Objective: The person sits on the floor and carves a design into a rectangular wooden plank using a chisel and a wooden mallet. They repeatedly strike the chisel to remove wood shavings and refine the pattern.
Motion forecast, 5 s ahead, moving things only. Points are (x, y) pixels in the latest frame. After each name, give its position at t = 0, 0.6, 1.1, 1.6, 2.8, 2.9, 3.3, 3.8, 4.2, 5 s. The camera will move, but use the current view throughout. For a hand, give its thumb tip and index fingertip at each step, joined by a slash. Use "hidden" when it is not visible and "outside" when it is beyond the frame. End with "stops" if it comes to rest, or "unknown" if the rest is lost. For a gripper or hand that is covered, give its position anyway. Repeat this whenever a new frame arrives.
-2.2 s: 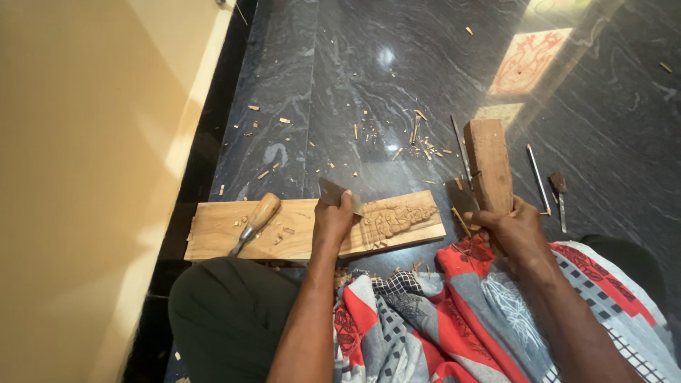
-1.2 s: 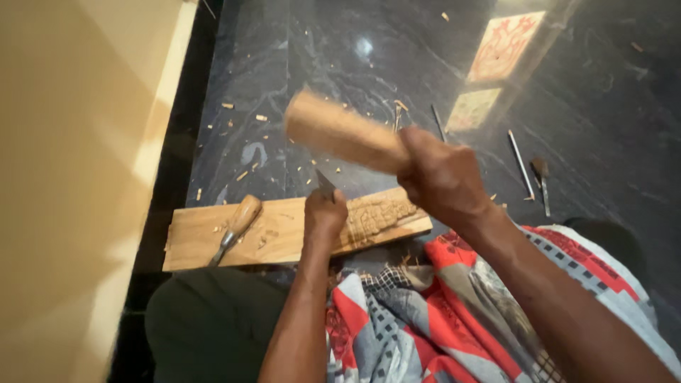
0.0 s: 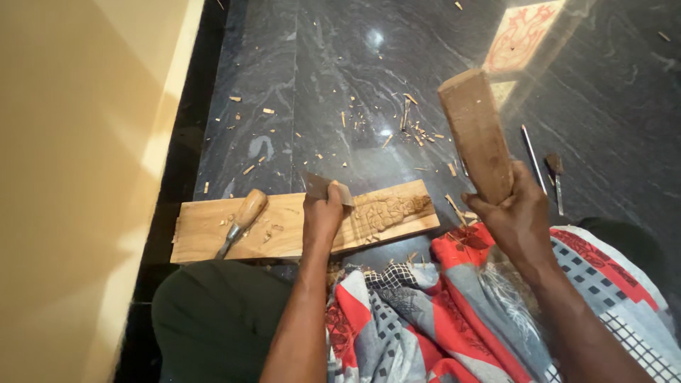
wooden block mallet: (478, 144) (471, 146) (469, 147) (468, 146) (389, 110) (355, 95) (299, 114) (279, 73) (296, 97) (316, 123)
left hand: (334, 182)/(335, 187) (339, 185)/(337, 187) (339, 186)/(337, 188) (340, 185)/(338, 186) (342, 186)/(337, 186) (341, 186)/(337, 185) (342, 187)/(339, 191) (342, 186)/(336, 188) (344, 186)/(339, 193) (351, 186)/(347, 191)
right hand: (464, 197)/(489, 169) (464, 197)/(486, 173) (463, 197)/(485, 172) (462, 198)/(484, 173) (408, 168)/(434, 132) (380, 156)/(405, 116) (357, 120)/(360, 106) (353, 103)/(357, 83) (357, 109)/(364, 95) (377, 123)/(373, 108)

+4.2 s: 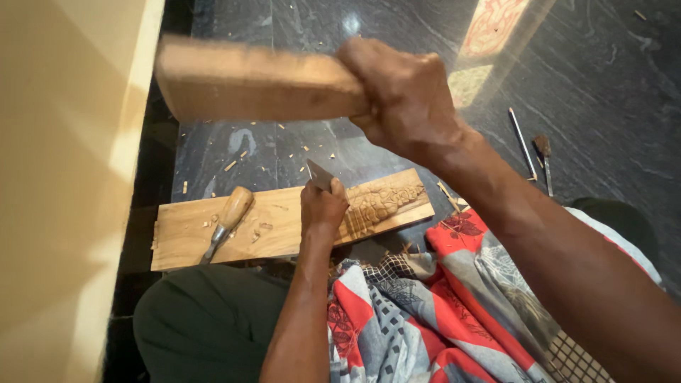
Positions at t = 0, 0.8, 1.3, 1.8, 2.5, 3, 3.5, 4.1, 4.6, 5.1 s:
wooden block mallet: (277, 85) (301, 114) (374, 123) (444, 118) (434, 123) (436, 139) (453, 126) (448, 132) (442, 126) (405, 76)
flat metal chisel blade: (323, 180) (329, 177) (327, 174) (320, 180) (311, 168) (293, 164) (322, 176) stops
left hand: (334, 180)/(329, 188) (341, 180)/(337, 186) (332, 171)/(335, 174) (328, 176)/(328, 180) (318, 162)/(325, 162) (300, 157)/(309, 152) (331, 172)/(329, 176) (338, 174)/(334, 178) (339, 176)/(335, 181) (339, 177)/(335, 188)
right hand: (344, 97)/(351, 81) (366, 112)/(361, 95) (414, 145)/(420, 126) (450, 169)/(471, 143) (444, 171)/(463, 145) (464, 166)/(469, 154) (478, 165)/(488, 141) (474, 168)/(486, 147) (463, 167)/(479, 141) (417, 139)/(446, 112)

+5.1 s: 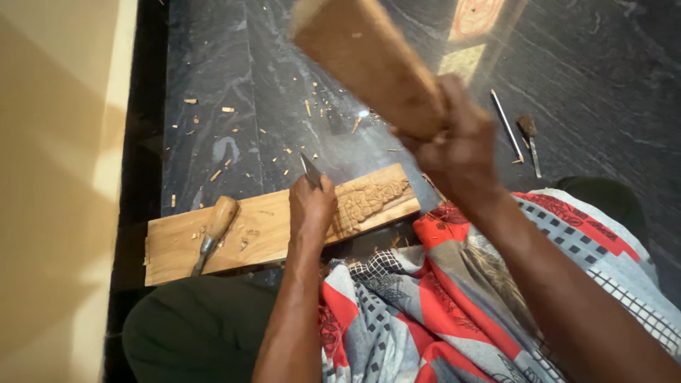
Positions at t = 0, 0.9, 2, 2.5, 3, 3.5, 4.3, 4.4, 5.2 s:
wooden block mallet: (378, 72) (328, 134) (458, 146) (480, 131) (481, 128) (476, 132) (490, 98) (436, 131) (476, 113)
flat metal chisel blade: (313, 176) (320, 180) (289, 193) (389, 167) (377, 175) (386, 167) (381, 167) (376, 165) (380, 169)
left hand: (325, 176)/(323, 187) (330, 181)/(326, 190) (285, 177)/(295, 181) (409, 162)/(388, 122) (405, 158)/(391, 157) (402, 155)/(392, 147) (394, 157)/(387, 152) (388, 156)/(379, 150) (393, 157)/(383, 156)
right hand: (395, 135)/(422, 107) (390, 128)/(387, 117) (442, 196)/(451, 180) (456, 179)/(468, 171) (462, 177)/(477, 173) (458, 182)/(472, 178) (454, 165)/(482, 136) (450, 168)/(469, 140) (457, 168)/(487, 142)

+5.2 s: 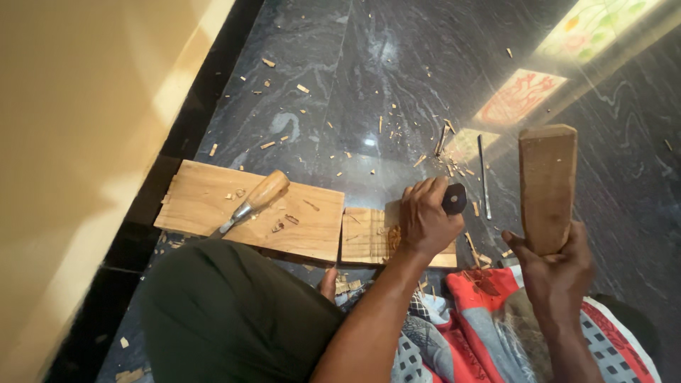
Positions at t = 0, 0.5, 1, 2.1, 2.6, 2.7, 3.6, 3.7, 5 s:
wooden block mallet: (548, 195) (565, 190) (578, 180) (573, 186) (598, 178) (614, 173) (479, 171) (537, 148) (532, 211)
flat metal chisel blade: (436, 205) (433, 202) (431, 202) (434, 197) (426, 192) (425, 190) (427, 195) (427, 195) (340, 174)
left hand: (453, 200)/(446, 195) (450, 197)/(444, 192) (449, 193)/(441, 192) (452, 191)/(443, 188) (439, 178)/(435, 179) (436, 176)/(433, 176) (439, 183)/(430, 186) (441, 186)/(431, 187) (345, 168)/(344, 164)
right hand: (510, 235)/(545, 223) (514, 231)/(555, 223) (514, 222)/(557, 213) (515, 227)/(556, 221) (533, 221)/(581, 216) (551, 216)/(589, 212) (519, 206)/(538, 188) (514, 200)/(543, 191) (492, 237)/(498, 231)

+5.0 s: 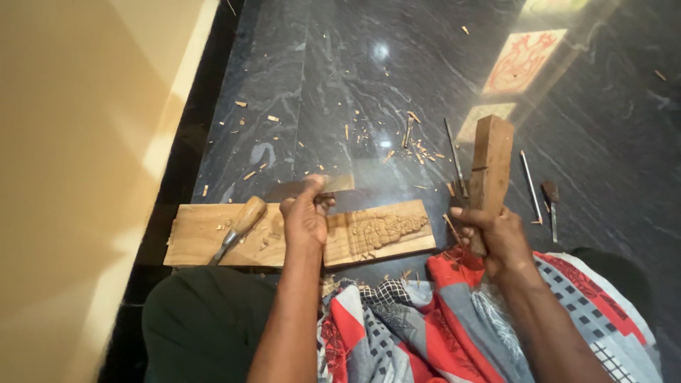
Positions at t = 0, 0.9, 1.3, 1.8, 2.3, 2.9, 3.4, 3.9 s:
wooden block mallet: (488, 179) (530, 183) (519, 175) (552, 160) (436, 175) (474, 198) (449, 226) (449, 226)
flat metal chisel blade: (312, 186) (336, 191) (336, 191) (352, 189) (334, 194) (293, 173) (464, 193) (492, 166)
carved wooden plank: (378, 232) (378, 232) (378, 232) (378, 232) (378, 232) (378, 232) (380, 230) (412, 170)
left hand: (314, 180)/(314, 177) (348, 196)/(346, 190) (348, 196)/(345, 189) (357, 199)/(348, 181) (340, 190)/(344, 186) (308, 165)/(320, 170) (374, 244)/(365, 187) (386, 196)/(416, 160)
right hand: (456, 213)/(464, 205) (460, 210)/(472, 201) (453, 211)/(478, 187) (442, 192)/(482, 171) (432, 207)/(446, 187) (450, 223)/(486, 195) (456, 199)/(463, 189) (470, 173)/(464, 191)

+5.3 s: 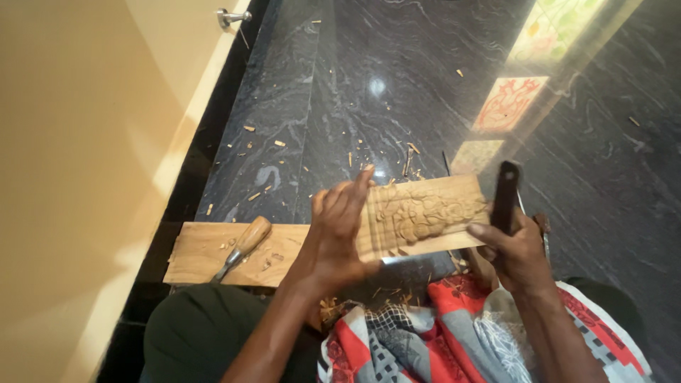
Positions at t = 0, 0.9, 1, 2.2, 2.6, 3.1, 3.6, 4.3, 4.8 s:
flat metal chisel blade: (503, 204) (442, 223) (455, 207) (417, 244) (414, 244) (412, 242) (412, 240) (409, 239) (405, 236)
carved wooden plank: (418, 217) (384, 243) (378, 244) (373, 242) stops
left hand: (377, 261)/(364, 171) (370, 257)/(356, 202) (403, 245)/(362, 191) (448, 245)/(434, 221) (443, 245)/(429, 232) (436, 242)/(426, 229) (434, 240)/(424, 226) (430, 237)/(420, 226) (425, 234)/(416, 223)
right hand: (472, 227)/(477, 215) (429, 240)/(449, 234) (436, 232)/(450, 226) (477, 254)/(503, 245) (483, 257)/(511, 245) (480, 256)/(509, 245) (480, 258)/(510, 248) (479, 257)/(506, 248) (478, 260)/(505, 251)

